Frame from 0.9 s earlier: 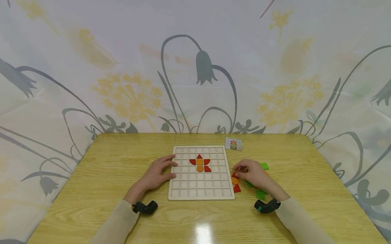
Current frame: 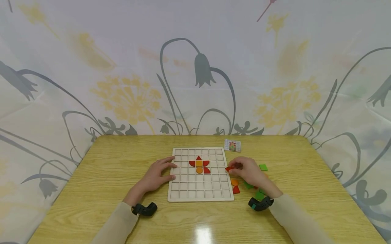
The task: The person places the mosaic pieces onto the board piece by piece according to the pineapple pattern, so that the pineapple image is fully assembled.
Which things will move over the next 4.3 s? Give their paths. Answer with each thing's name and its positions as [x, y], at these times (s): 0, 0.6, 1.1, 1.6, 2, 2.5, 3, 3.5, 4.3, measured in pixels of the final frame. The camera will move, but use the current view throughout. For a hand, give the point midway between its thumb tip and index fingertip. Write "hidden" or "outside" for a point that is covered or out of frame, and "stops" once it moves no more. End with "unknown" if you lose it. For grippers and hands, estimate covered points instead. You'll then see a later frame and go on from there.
red quarter-circle piece: [229, 169] [196, 167] [192, 171] stops
right hand: [229, 169] [199, 165] [193, 167] [192, 169] [194, 166] [213, 158] [257, 159] [265, 164] [267, 166]

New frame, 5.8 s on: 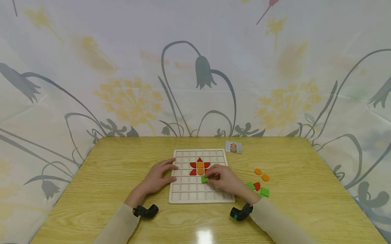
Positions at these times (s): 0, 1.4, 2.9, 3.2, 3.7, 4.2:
orange circle piece: [258, 171] [258, 171] [258, 171] [257, 169] [247, 168] [220, 177]
right hand: [207, 179] [206, 178] [256, 169] [255, 167] [248, 164] [221, 174]

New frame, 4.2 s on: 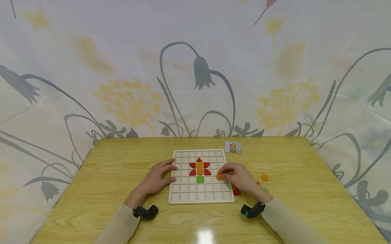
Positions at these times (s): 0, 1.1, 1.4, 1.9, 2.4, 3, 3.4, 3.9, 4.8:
orange circle piece: [219, 177] [208, 179] stops
orange circle piece: [235, 184] [235, 184] [235, 184] [235, 184] [235, 185] [235, 184] [235, 179] [223, 174] [194, 180]
right hand: [221, 174] [212, 175] [223, 171] [234, 179] [237, 184] [237, 183] [237, 177] [225, 172] [197, 178]

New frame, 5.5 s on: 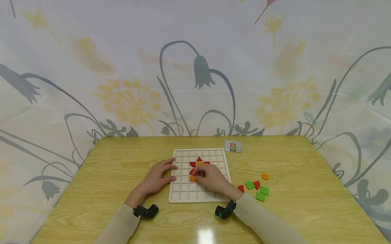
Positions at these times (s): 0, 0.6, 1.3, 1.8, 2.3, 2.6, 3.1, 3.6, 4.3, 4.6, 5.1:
orange circle piece: [265, 176] [265, 176] [265, 176] [265, 176] [265, 176] [265, 176] [267, 177] [266, 171] [245, 171] [227, 179] [205, 188]
right hand: [195, 176] [197, 173] [241, 161] [263, 165] [263, 171] [263, 173] [264, 176] [264, 170] [244, 172] [228, 178] [206, 187]

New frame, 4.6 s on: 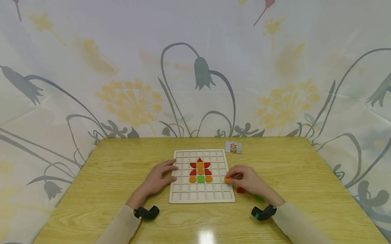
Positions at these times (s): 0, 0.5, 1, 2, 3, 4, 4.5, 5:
orange circle piece: [227, 180] [205, 188] [201, 188] stops
green square piece: [250, 186] [250, 186] [250, 186] [250, 186] [249, 185] [243, 176] [226, 180] [213, 187]
right hand: [228, 179] [206, 188] [202, 189] [208, 179] [250, 182] [245, 174] [229, 179] [215, 185]

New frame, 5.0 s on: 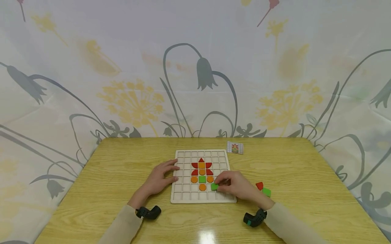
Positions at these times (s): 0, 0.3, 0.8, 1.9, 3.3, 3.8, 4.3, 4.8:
green square piece: [267, 192] [267, 192] [267, 192] hidden [271, 189] [270, 178] [255, 173] [226, 179]
right hand: [217, 186] [215, 187] [214, 187] [237, 175] [268, 187] [270, 173] [256, 173] [228, 179]

